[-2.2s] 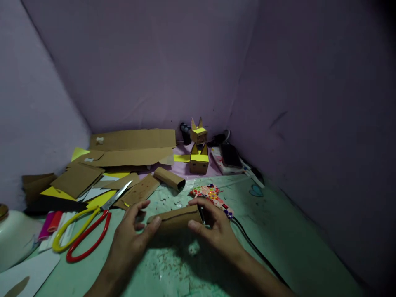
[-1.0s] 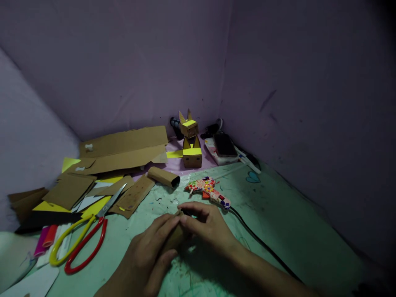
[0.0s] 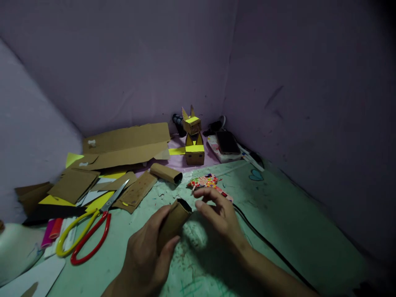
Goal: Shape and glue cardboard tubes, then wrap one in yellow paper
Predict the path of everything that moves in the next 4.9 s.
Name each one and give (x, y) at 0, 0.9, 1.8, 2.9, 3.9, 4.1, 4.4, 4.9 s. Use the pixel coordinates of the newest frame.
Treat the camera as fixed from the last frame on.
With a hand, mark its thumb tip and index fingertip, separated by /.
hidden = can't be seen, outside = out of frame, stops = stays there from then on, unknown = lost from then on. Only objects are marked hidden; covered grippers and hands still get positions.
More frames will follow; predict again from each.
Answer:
brown cardboard tube: (172, 226) (184, 254) (185, 256) (159, 212) (168, 204) (170, 204) (171, 210) (172, 201)
left hand: (172, 235)/(169, 209) (177, 236)/(181, 222) (174, 233)/(180, 247) (138, 200)/(134, 207) (158, 202)/(160, 201) (162, 204)/(161, 200) (160, 211)/(160, 209) (152, 200)/(152, 200)
right hand: (194, 203)/(191, 197) (188, 216)/(184, 223) (184, 232)/(177, 243) (186, 213)/(190, 212) (183, 207)/(180, 210) (186, 204)/(188, 214) (189, 202)/(195, 212) (184, 222)/(198, 187)

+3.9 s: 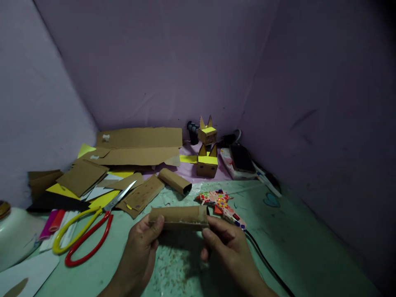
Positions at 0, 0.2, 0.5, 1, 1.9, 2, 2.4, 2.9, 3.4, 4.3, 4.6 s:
brown cardboard tube: (179, 218) (181, 218) (181, 225) (182, 213) (205, 248) (205, 248) (203, 246) (211, 240) (204, 250) (195, 258) (196, 257)
scissors with red and yellow handles: (97, 219) (97, 219) (97, 219) (97, 219) (97, 219) (97, 219) (100, 219) (79, 234) (158, 274) (147, 286) (144, 285)
left hand: (169, 214)/(169, 211) (173, 217)/(171, 210) (172, 225)/(168, 220) (161, 208)/(161, 208) (211, 278)/(203, 223) (213, 278)/(205, 229) (83, 232)/(97, 218) (95, 227)/(96, 219) (146, 266)/(170, 235) (141, 274)/(163, 242) (133, 270)/(159, 236)
right hand: (198, 226)/(191, 227) (201, 222)/(199, 233) (204, 220)/(207, 231) (196, 243)/(214, 204) (218, 254)/(196, 216) (214, 256)/(196, 223) (204, 256)/(189, 230) (202, 265)/(194, 216) (191, 285)/(189, 228) (184, 284)/(181, 235) (182, 296)/(180, 238)

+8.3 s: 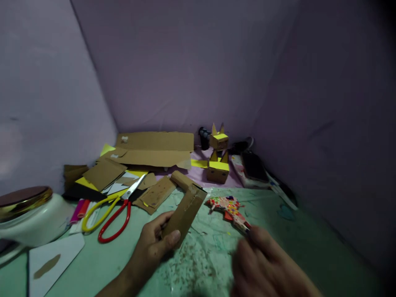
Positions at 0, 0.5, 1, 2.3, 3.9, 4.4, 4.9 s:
brown cardboard tube: (184, 216) (180, 212) (188, 219) (175, 243) hidden hidden hidden
left hand: (180, 229)/(182, 215) (178, 224)/(178, 214) (181, 238)/(182, 218) (183, 263)/(189, 238) unknown

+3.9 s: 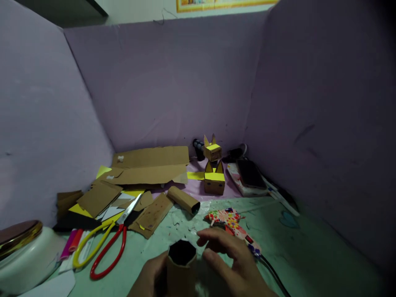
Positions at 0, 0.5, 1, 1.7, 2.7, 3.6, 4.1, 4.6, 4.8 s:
brown cardboard tube: hidden hidden hidden (156, 236) (165, 235) (165, 235) (165, 235) (168, 235) (160, 234)
brown cardboard tube: (184, 200) (184, 200) (184, 200) (184, 200) (184, 200) (184, 200) (184, 200) (177, 196) (177, 194)
right hand: (204, 254)/(197, 236) (213, 251)/(202, 258) (217, 245)/(211, 249) (197, 262)/(203, 283) (194, 277)/(196, 289) (186, 266)/(194, 276) (188, 265)/(196, 275) (173, 200)/(179, 194) (174, 199)/(175, 189)

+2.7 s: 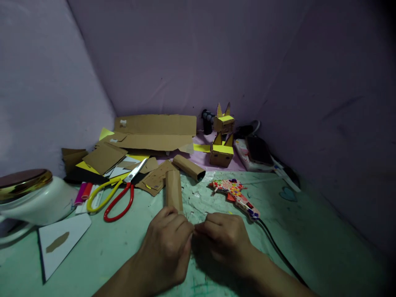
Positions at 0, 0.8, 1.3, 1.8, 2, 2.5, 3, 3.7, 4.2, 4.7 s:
brown cardboard tube: (174, 193) (174, 193) (174, 193) (173, 195) (166, 194) (189, 221) (185, 221) (186, 222) (191, 222) (191, 222)
brown cardboard tube: (189, 168) (189, 168) (189, 168) (182, 164) (181, 162) (214, 225) (209, 221) (210, 222) stops
left hand: (187, 233)/(193, 242) (177, 219)/(181, 231) (186, 235)/(179, 256) (178, 195)/(166, 176) (166, 194)/(158, 175) (188, 238)/(189, 215) (188, 245)/(192, 229) (195, 249)/(198, 229) (198, 224)/(200, 218) (200, 228)/(199, 213)
right hand: (199, 228)/(198, 236) (192, 220)/(197, 228) (196, 218)/(201, 227) (179, 167)/(184, 162) (179, 166)/(180, 158) (207, 246)/(205, 217) (206, 244)/(202, 211) (204, 247)/(199, 210) (210, 233)/(196, 217) (209, 238)/(197, 211)

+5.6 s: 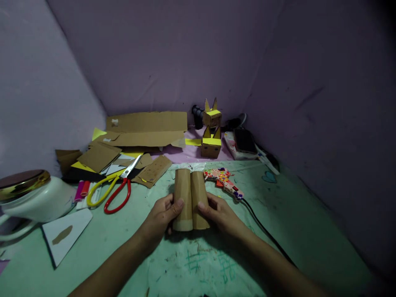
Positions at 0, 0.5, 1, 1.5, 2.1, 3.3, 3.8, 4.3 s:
brown cardboard tube: (183, 200) (184, 205) (181, 204) (177, 204) (184, 206) (202, 194) (204, 195) (199, 201)
brown cardboard tube: (199, 200) (203, 201) (202, 200) (204, 202) (242, 162) (252, 169) stops
scissors with red and yellow handles: (117, 181) (117, 181) (117, 181) (117, 181) (117, 181) (121, 183) (135, 214) (154, 220)
left hand: (187, 199)/(189, 203) (193, 215)/(192, 197) (189, 216)/(194, 196) (185, 219)/(193, 202) (183, 210)/(189, 200) (120, 184)/(119, 175) (140, 200)/(143, 190) (141, 229)/(160, 207)
right hand: (197, 205)/(188, 197) (198, 216)/(193, 192) (200, 216)/(195, 183) (198, 222)/(197, 187) (238, 169)/(239, 158) (187, 208)/(194, 193) (196, 200)/(194, 191) (189, 214)/(188, 199)

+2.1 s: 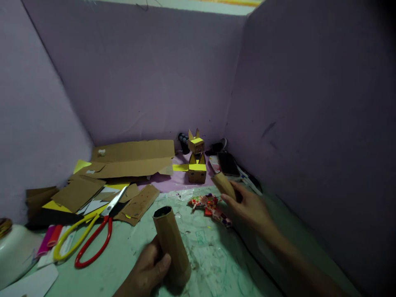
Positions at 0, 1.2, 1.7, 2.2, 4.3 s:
brown cardboard tube: (172, 246) (189, 230) (190, 232) (185, 239) (187, 247)
brown cardboard tube: (226, 189) (235, 196) stops
scissors with red and yellow handles: (96, 224) (103, 223) (115, 265) (136, 271) outside
left hand: (169, 252)/(178, 236) (102, 224)/(102, 212) (122, 245)/(127, 231) (121, 286)/(145, 250) outside
right hand: (224, 196)/(224, 184) (172, 249)/(182, 229) (180, 240)/(180, 226) (175, 257)/(175, 238) (179, 279)/(174, 250)

